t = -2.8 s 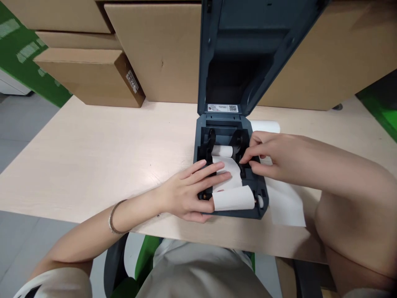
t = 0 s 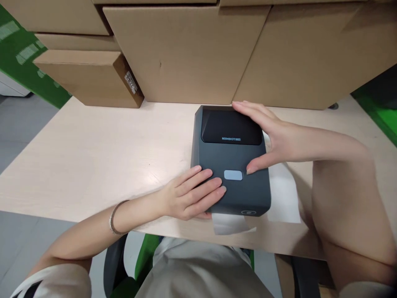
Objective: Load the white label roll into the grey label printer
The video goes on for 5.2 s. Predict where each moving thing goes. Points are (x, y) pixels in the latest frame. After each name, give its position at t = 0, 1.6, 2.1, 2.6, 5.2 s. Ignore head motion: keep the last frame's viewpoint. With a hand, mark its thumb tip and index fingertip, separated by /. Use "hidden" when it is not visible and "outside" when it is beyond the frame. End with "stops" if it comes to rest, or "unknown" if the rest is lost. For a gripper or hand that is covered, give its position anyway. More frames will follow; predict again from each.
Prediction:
grey label printer lid: (233, 157) hidden hidden (247, 45) (241, 53)
left hand: (214, 219)/(221, 191) (213, 216)/(217, 220) (219, 218)/(222, 195) (214, 217)/(209, 185) (220, 220)/(209, 166)

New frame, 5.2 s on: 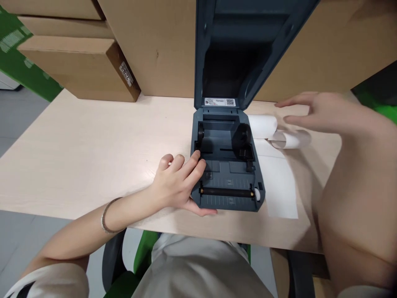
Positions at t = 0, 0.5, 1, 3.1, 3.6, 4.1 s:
grey label printer lid: (243, 41) (243, 41) (243, 41) (243, 41) (263, 32) (240, 149)
large white label roll: (262, 127) (267, 125) (246, 131) (222, 138) stops
left hand: (219, 217)/(208, 163) (219, 217)/(205, 165) (218, 217)/(206, 163) (209, 197)/(211, 203) (213, 216)/(217, 217) unknown
right hand: (278, 121)/(276, 110) (271, 134)/(267, 122) (248, 147)/(240, 117) unknown

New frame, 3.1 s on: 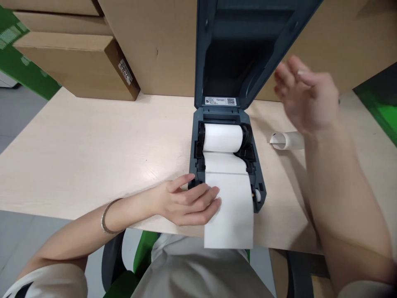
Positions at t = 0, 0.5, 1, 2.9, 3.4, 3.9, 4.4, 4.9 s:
grey label printer lid: (244, 41) (266, 28) (241, 149) hidden hidden hidden (246, 35) (246, 38)
left hand: (209, 198)/(212, 203) (214, 217)/(217, 218) unknown

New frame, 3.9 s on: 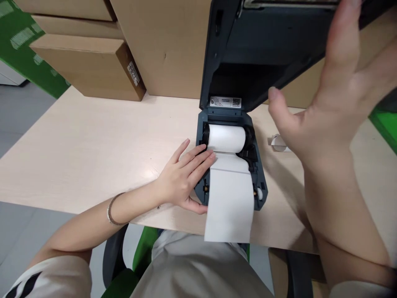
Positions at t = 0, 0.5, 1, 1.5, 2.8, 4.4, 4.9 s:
large white label roll: (226, 138) (226, 138) (226, 138) (225, 138) (280, 121) (266, 133) (266, 133)
small white paper roll: (280, 143) (280, 143) (280, 143) (280, 143) hidden (295, 140) (259, 137)

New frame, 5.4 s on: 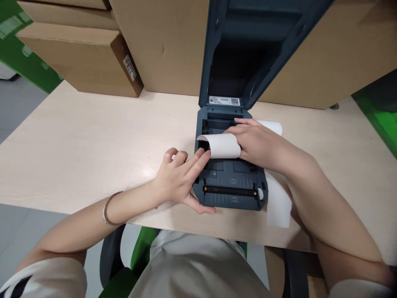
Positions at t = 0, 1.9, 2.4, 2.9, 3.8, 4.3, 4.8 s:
grey label printer lid: (253, 41) (253, 41) (258, 44) (239, 154) (241, 153) hidden hidden
left hand: (212, 216)/(215, 154) (211, 210)/(216, 214) (214, 210)/(218, 212) unknown

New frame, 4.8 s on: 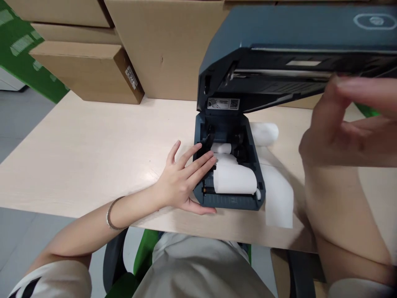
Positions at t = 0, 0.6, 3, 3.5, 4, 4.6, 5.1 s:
grey label printer lid: hidden (246, 41) (242, 55) stops
large white label roll: (264, 134) (264, 134) (264, 134) (261, 132) (282, 131) (227, 134) (221, 140)
left hand: (215, 214)/(218, 159) (212, 212)/(216, 170) (218, 218)/(212, 158) (217, 217)/(213, 159) (218, 217)/(211, 160) (216, 218)/(215, 159) (217, 217)/(212, 160)

